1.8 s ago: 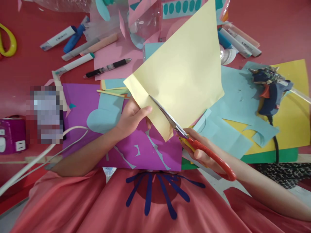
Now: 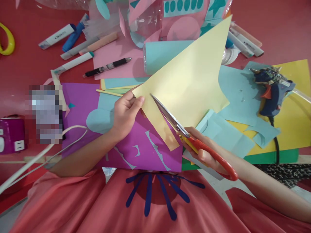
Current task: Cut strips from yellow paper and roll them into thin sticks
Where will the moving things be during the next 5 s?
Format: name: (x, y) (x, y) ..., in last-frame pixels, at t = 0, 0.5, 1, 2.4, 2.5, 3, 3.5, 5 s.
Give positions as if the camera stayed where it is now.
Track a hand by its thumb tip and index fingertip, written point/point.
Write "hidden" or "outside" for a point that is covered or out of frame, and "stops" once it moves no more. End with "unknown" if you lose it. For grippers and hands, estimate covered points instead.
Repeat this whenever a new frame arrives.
red and yellow handled scissors: (184, 133) (180, 131) (178, 130) (204, 109) (206, 106) (218, 103) stops
large pale yellow paper sheet: (189, 84) (189, 87) (188, 87) (194, 77) stops
pale yellow paper strip: (155, 118) (156, 120) (156, 119) (149, 109) (155, 112) (161, 111) (160, 116) (179, 99)
left hand: (145, 96)/(148, 91) (148, 101)/(148, 89) (148, 101)/(146, 82) (134, 90)/(132, 80) (141, 92)/(137, 84) (156, 88)/(146, 74) (165, 92)/(157, 80) (162, 99)/(144, 103)
right hand: (195, 154)/(179, 143) (195, 148)/(170, 139) (189, 148)/(169, 135) (209, 118)/(203, 106) (214, 114)/(208, 102) (181, 79)/(185, 108) (176, 89)/(184, 106) (183, 96)/(181, 114)

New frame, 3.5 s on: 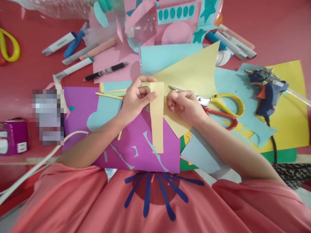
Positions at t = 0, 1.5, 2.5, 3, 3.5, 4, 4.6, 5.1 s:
pale yellow paper strip: (157, 117) (174, 100) (179, 106) (179, 100) (177, 99) stops
left hand: (161, 94)/(153, 83) (158, 101)/(141, 105) (169, 106)/(152, 107) (166, 100)/(156, 99) (159, 96)/(159, 92) (160, 97)/(160, 93) (156, 99)/(157, 89) (153, 96)/(153, 87)
right hand: (169, 91)/(180, 107) (176, 98)/(177, 115) (161, 106)/(166, 117) (164, 98)/(173, 113) (164, 98)/(170, 112) (163, 99)/(170, 112) (163, 99)/(171, 111) (166, 97)/(170, 108)

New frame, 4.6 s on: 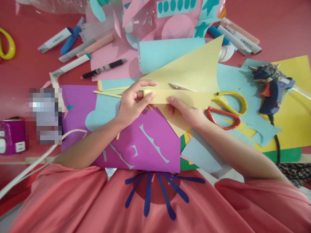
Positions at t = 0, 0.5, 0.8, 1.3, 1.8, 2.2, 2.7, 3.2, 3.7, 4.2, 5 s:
pale yellow paper strip: (177, 98) (179, 96) (179, 96) (180, 96) (180, 96) (183, 93) (184, 93) (183, 92) (175, 101) (173, 95) (154, 107)
left hand: (156, 96)/(157, 87) (152, 94)/(152, 85) (154, 94)/(152, 87) (150, 92)/(152, 87) (151, 93)/(151, 86) (150, 93)/(149, 87) (155, 95)/(152, 94) (155, 95)/(155, 89) (164, 99)/(159, 104) (164, 96)/(153, 107) (165, 101)/(156, 109)
right hand: (163, 97)/(172, 110) (167, 95)/(170, 107) (166, 95)/(172, 110) (166, 92)/(170, 109) (167, 93)/(170, 108) (170, 91)/(174, 106) (169, 90)/(173, 104) (169, 90)/(174, 104) (163, 100)/(171, 111) (166, 98)/(168, 112) (162, 104)/(166, 109)

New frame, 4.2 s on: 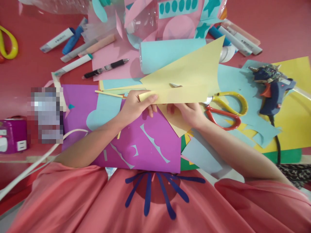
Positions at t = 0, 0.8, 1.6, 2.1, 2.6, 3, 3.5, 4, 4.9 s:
pale yellow paper strip: (174, 95) (155, 107) (156, 99) (158, 96) stops
left hand: (165, 96)/(153, 107) (165, 101)/(157, 109) (149, 85)/(159, 94) (159, 93)/(156, 91) (159, 93)/(156, 92) (159, 92)/(157, 86) (159, 94)/(159, 91) (156, 91)/(156, 88) (158, 92)/(158, 88)
right hand: (167, 98)/(169, 112) (163, 104)/(166, 108) (164, 100)/(172, 108) (169, 96)/(173, 103) (172, 94)/(176, 100) (170, 93)/(176, 100) (173, 92)/(174, 97) (171, 93)/(172, 102) (170, 94)/(176, 101)

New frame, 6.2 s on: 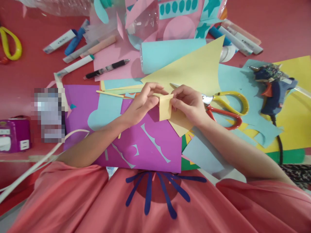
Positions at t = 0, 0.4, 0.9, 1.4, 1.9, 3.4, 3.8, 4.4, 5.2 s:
red and yellow handled scissors: (209, 100) (209, 100) (209, 100) (209, 100) (210, 101) (205, 125) (200, 129) (199, 129) (198, 128)
pale yellow paper strip: (165, 107) (163, 104) (160, 108) stops
left hand: (161, 100)/(163, 90) (167, 106)/(165, 95) (167, 106)/(169, 108) (161, 100)/(165, 109) (163, 101)/(166, 113) (167, 105)/(168, 114) (168, 105)/(169, 116) (169, 107)/(168, 118) (168, 108)/(168, 119)
right hand: (166, 101)/(172, 101) (170, 99)/(174, 99) (169, 99)/(173, 102) (189, 90)/(196, 113) (227, 118)/(217, 99) (210, 141)/(206, 142) (203, 142)/(200, 142) (200, 139)/(200, 142) (199, 140)/(200, 142)

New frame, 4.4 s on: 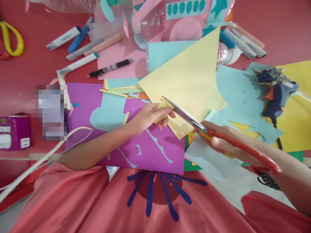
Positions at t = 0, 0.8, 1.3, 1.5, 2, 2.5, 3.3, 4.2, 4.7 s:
red and yellow handled scissors: (203, 129) (202, 129) (202, 129) (202, 129) (209, 105) (213, 96) stops
pale yellow paper strip: (163, 108) (162, 108) (162, 108) (162, 108) (162, 105) (151, 91) (170, 100) stops
left hand: (173, 107)/(172, 118) (172, 108)/(172, 119) (173, 109)/(172, 119) (174, 110)/(172, 120) (171, 106)/(170, 113) (159, 94)/(157, 94) (171, 103)/(160, 101) (168, 110)/(168, 92) (168, 111)/(168, 94)
right hand: (205, 139)/(203, 143) (203, 141)/(203, 143) (205, 141)/(199, 141) (205, 143)/(199, 140) (210, 112)/(205, 104) (200, 102)/(195, 102) (173, 95)/(180, 102) (166, 102)/(178, 109) (172, 97)/(181, 105)

